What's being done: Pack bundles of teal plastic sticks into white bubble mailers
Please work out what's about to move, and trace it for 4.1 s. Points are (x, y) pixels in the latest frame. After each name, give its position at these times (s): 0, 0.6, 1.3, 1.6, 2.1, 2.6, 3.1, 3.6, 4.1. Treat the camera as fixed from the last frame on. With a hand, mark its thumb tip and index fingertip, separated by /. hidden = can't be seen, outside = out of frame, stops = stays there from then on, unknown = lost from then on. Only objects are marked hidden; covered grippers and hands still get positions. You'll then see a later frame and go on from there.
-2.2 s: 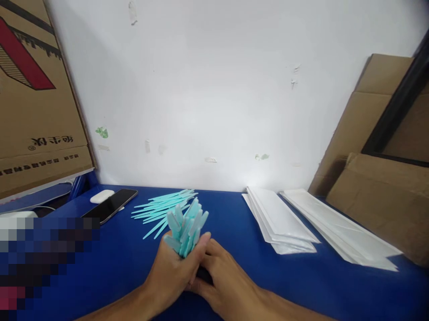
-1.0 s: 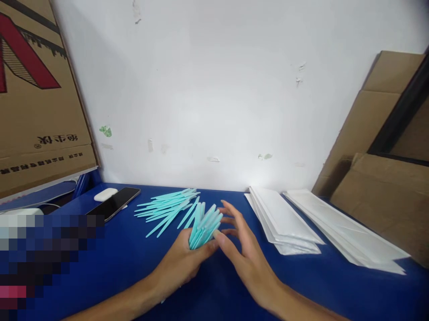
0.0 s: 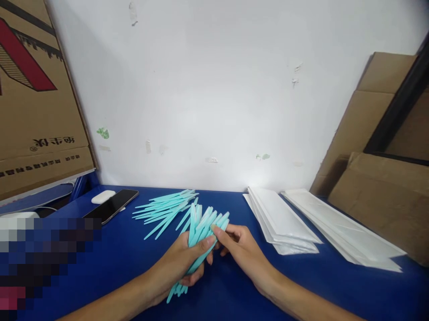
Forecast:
left hand: (216, 232)/(211, 260) (216, 230)/(217, 255) (220, 232)/(222, 256) (213, 232)/(223, 259) (212, 232)/(222, 252) (218, 235)/(223, 244) (217, 235)/(226, 267) (219, 245)/(226, 280) (222, 242)/(229, 279)
right hand: (216, 225)/(208, 243) (216, 224)/(209, 236) (213, 227)/(215, 247) (215, 226)/(219, 247) (217, 226)/(218, 249) (219, 225)/(222, 249) (216, 228)/(213, 242) (214, 230)/(207, 233) (214, 225)/(206, 236)

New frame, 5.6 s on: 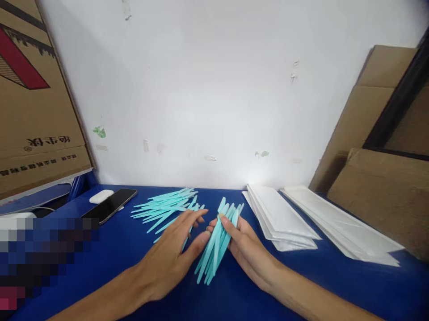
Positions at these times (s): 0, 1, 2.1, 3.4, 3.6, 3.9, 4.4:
bundle of teal plastic sticks: (218, 243) (207, 250) (197, 237) (184, 220) (182, 218) (182, 220) (184, 216)
white bubble mailer: (338, 219) (338, 219) (332, 206) (255, 218) (258, 210) stops
left hand: (206, 233)/(208, 211) (211, 253)/(207, 254) (194, 237)/(194, 246) (198, 219)/(193, 216) (194, 218)/(187, 212) (195, 224)/(183, 209) (189, 220)/(182, 211)
right hand: (224, 213)/(217, 219) (227, 226)/(212, 208) (303, 186)/(310, 180) (241, 234)/(233, 215) (247, 225)/(239, 206) stops

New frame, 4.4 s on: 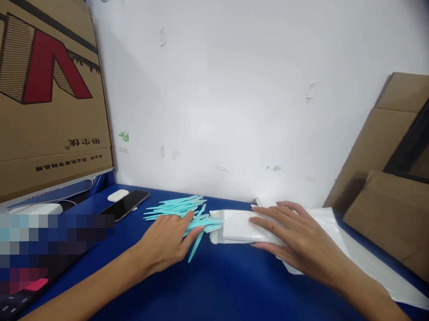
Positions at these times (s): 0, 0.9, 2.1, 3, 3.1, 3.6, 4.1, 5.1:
bundle of teal plastic sticks: (195, 223) (200, 228) (217, 197) hidden hidden hidden hidden hidden
white bubble mailer: (271, 227) (254, 254) (249, 265) (220, 271) (222, 273) (224, 284) (225, 286) (243, 293)
left hand: (201, 227)/(193, 218) (198, 231)/(194, 241) (192, 213)/(201, 202) (213, 231)/(211, 223) (214, 235)/(212, 227) (220, 238)/(220, 230) (219, 237)/(218, 227) (212, 239)/(222, 231)
right hand: (259, 240)/(251, 221) (234, 269)/(231, 243) (253, 228)/(252, 227) (237, 245)/(237, 229) (240, 237)/(240, 224) (238, 233)/(236, 246) (242, 229)/(233, 226) (263, 240)/(259, 244)

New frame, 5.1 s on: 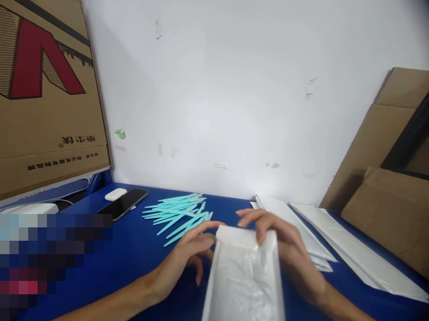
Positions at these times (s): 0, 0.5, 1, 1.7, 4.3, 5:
white bubble mailer: (244, 290) (256, 247) (248, 242) (245, 222) (253, 217) (253, 217)
left hand: (212, 237)/(222, 228) (200, 222)/(214, 227) (202, 225)/(215, 231) (201, 228)/(204, 231) (185, 213)/(187, 222) (187, 212)/(184, 205)
right hand: (265, 236)/(261, 241) (224, 201)/(224, 196) (224, 211)/(233, 209) (231, 219)/(233, 210) unknown

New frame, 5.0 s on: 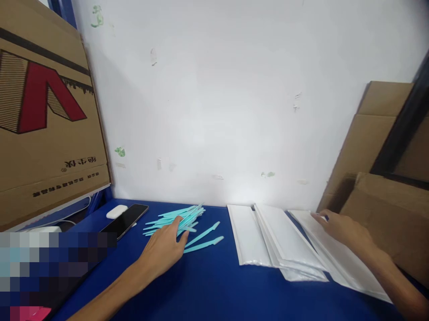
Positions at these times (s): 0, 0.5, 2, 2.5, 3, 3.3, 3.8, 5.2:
bundle of teal plastic sticks: hidden hidden (205, 242) (203, 242) (211, 243) (209, 246) (207, 250) (192, 248)
left hand: (186, 229)/(183, 221) (180, 228)/(179, 229) (201, 248)/(198, 246) (195, 251)/(198, 251) (212, 252)/(211, 267) (210, 246)/(203, 271) (218, 254)/(210, 272) (209, 245)/(208, 259)
right hand: (315, 212)/(319, 218) (313, 215)/(318, 219) (307, 212)/(308, 215) (311, 196)/(306, 192) (238, 210)/(229, 199) (225, 215)/(220, 200) (215, 228)/(212, 209) (198, 275)/(192, 225)

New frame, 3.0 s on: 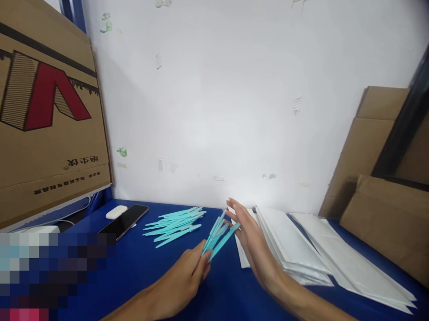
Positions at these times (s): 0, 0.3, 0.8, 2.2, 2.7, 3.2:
bundle of teal plastic sticks: (212, 243) (210, 246) (209, 249) (194, 248) (177, 229) (182, 235)
left hand: (214, 252)/(212, 268) (212, 246)/(204, 272) (220, 253)/(211, 273) (211, 244)/(209, 260) (178, 230)/(177, 224) (181, 242)/(176, 240)
right hand: (241, 208)/(231, 198) (227, 213)/(222, 200) (217, 226)/(214, 207) (200, 274)/(194, 223) (222, 236)/(207, 221) (220, 242)/(207, 238)

